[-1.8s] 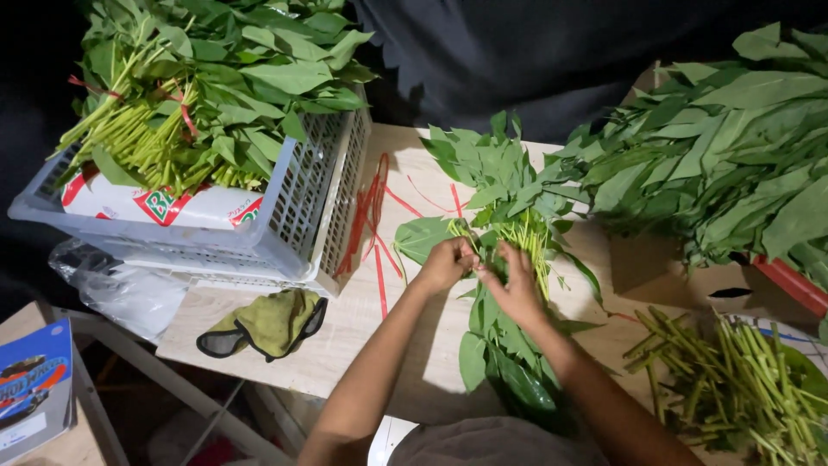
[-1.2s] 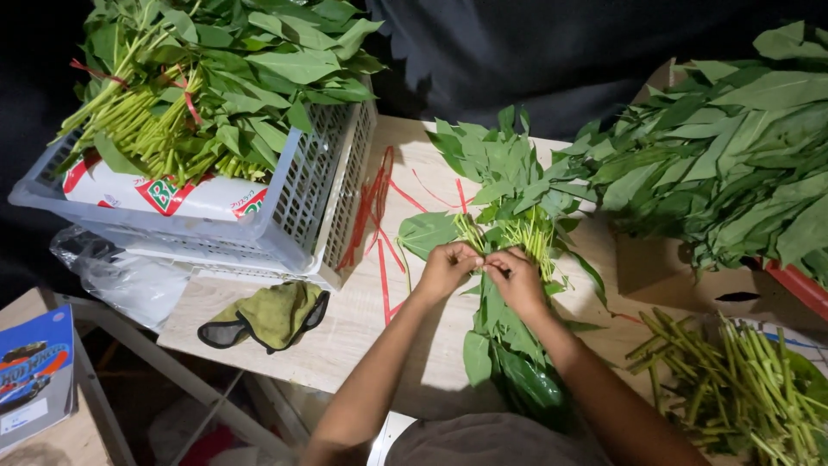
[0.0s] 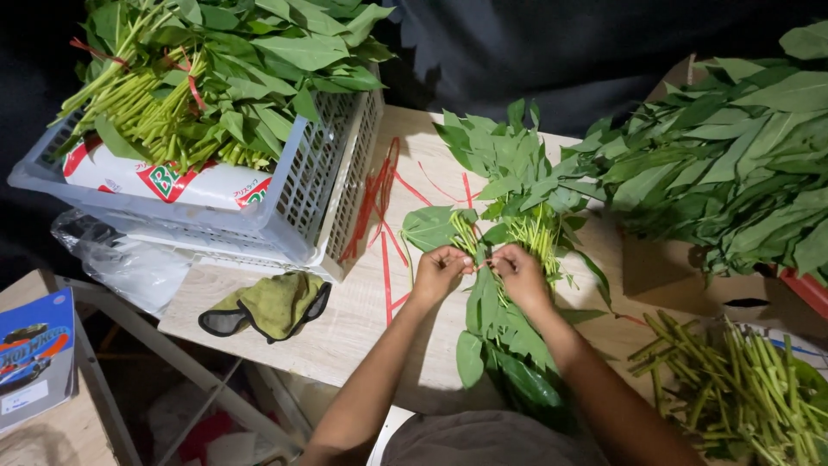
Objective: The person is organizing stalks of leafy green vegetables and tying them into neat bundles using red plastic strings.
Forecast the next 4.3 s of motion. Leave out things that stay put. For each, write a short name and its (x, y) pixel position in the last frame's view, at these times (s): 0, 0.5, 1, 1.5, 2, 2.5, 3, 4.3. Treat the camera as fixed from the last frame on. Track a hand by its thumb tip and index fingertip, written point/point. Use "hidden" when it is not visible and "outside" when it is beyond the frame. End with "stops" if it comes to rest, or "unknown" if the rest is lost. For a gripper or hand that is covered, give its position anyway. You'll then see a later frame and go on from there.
bundle of leafy green stalks: (507, 326) (507, 326) (513, 323) (515, 321) (536, 321) (527, 322) (520, 320) (510, 320)
red plastic string: (481, 264) (489, 269) (487, 268) (492, 266) (503, 264) (494, 269) (492, 260) (492, 257)
left hand: (469, 261)/(468, 259) (457, 276)/(459, 283) (476, 281)/(471, 283) (485, 273)/(477, 274) (480, 288)/(473, 289) (493, 275)/(488, 275) (494, 265)/(487, 268) (491, 257)/(489, 252)
right hand: (499, 265)/(497, 261) (528, 253)/(527, 250) (514, 244)/(512, 242) (512, 246)/(513, 240) (523, 240)/(524, 234) (498, 265)/(495, 260) (490, 257)/(491, 249) (496, 262)/(496, 250)

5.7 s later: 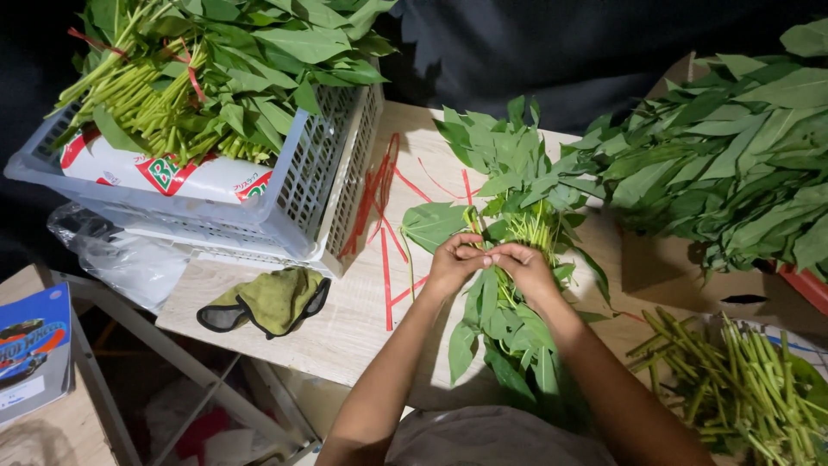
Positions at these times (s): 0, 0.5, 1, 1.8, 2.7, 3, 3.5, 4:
left hand: (495, 263)/(483, 237) (492, 267)/(486, 245) (495, 271)/(483, 261) (489, 268)/(491, 262) (483, 262)/(486, 260) stops

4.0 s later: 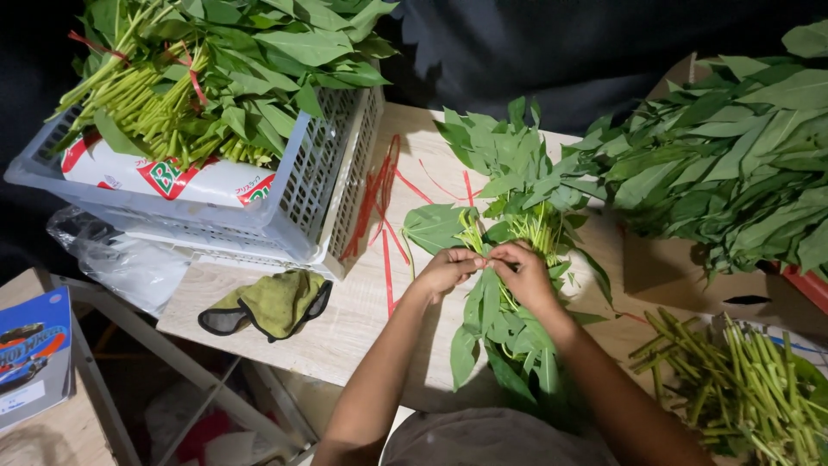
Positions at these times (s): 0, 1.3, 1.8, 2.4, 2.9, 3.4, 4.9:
red plastic string: (488, 260) (487, 257) (489, 257) (483, 263) (485, 263) (478, 264) (471, 272)
left hand: (484, 264)/(485, 263) (479, 265)/(474, 257) (490, 258)/(482, 257) (460, 277)/(464, 276) (453, 290)/(449, 288) (474, 268)/(477, 267) (464, 281)/(466, 284)
right hand: (494, 264)/(493, 253) (502, 255)/(499, 253) (504, 253)/(502, 249) (511, 246)/(509, 244) (512, 244)/(510, 242) (486, 263)/(484, 260) (482, 262)/(480, 263)

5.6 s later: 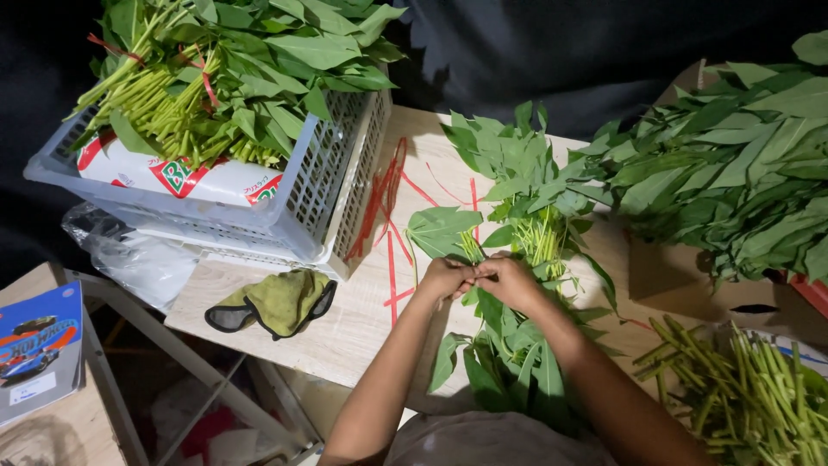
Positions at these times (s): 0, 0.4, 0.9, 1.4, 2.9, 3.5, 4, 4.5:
bundle of leafy green stalks: (505, 331) (503, 333) (503, 331) (503, 330) (496, 327) (493, 325) stops
left hand: (477, 273)/(474, 279) (470, 274)/(472, 264) (475, 274)/(475, 268) (472, 286)/(478, 282) (472, 276)/(475, 277) (491, 263)/(483, 268) (479, 254)/(478, 255) (482, 259)/(483, 257)
right hand: (478, 288)/(478, 283) (480, 280)/(479, 277) (487, 272)/(483, 268) (503, 263)/(499, 260) (508, 255)/(507, 252) (497, 262)/(502, 255) (491, 258)/(494, 253) (487, 265)/(491, 264)

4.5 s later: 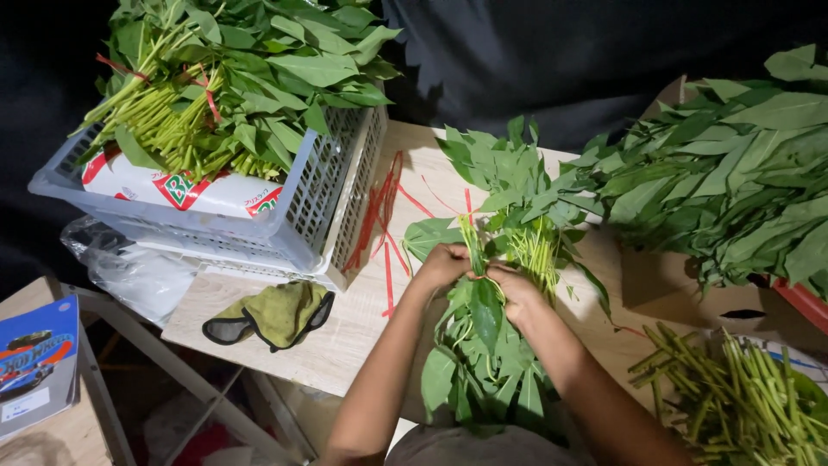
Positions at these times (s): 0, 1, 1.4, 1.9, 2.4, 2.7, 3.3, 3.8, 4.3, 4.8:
red plastic string: (479, 276) (485, 269) (482, 269) (480, 271) (478, 270) (476, 272) (471, 267) (477, 256) (484, 261) (489, 264)
left hand: (478, 267)/(479, 265) (485, 273)/(476, 266) (473, 276)/(470, 271) (463, 279)/(458, 283) (463, 267)/(464, 272) (461, 265)/(461, 269) (460, 261)/(462, 265) (458, 247)/(462, 252) (471, 253)/(471, 257) (482, 264)/(482, 262)
right hand: (483, 274)/(487, 272) (497, 263)/(500, 253) (501, 259)/(502, 251) (511, 261)/(509, 258) (509, 261)/(508, 260) (510, 269)/(509, 267) (481, 280)/(475, 265) (496, 267)/(491, 260) (499, 261)/(500, 260) (499, 264)/(490, 273)

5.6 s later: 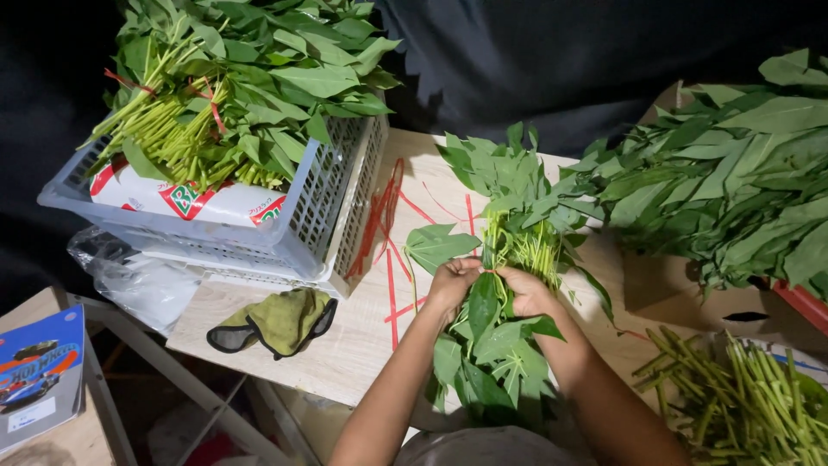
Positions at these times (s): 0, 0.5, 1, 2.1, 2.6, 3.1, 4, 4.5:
bundle of leafy green stalks: (492, 324) (494, 325) (494, 324) (490, 314) (487, 307) (486, 306) (498, 308) (501, 309)
red plastic string: (488, 269) (493, 267) (484, 256) (472, 258) (477, 252) (478, 250) (489, 244) (490, 245)
left hand: (479, 269)/(477, 263) (487, 265)/(485, 265) (475, 253)/(478, 254) (452, 264)/(450, 253) (465, 253)/(468, 254) (481, 247)/(476, 253) (486, 249)/(485, 247) (478, 255)/(474, 258)
right hand: (489, 268)/(483, 278) (499, 265)/(488, 276) (472, 285)/(505, 248) (510, 265)/(508, 250) (484, 255)/(481, 248) (483, 252)/(479, 249) (494, 247)/(492, 241) (513, 237)/(509, 233)

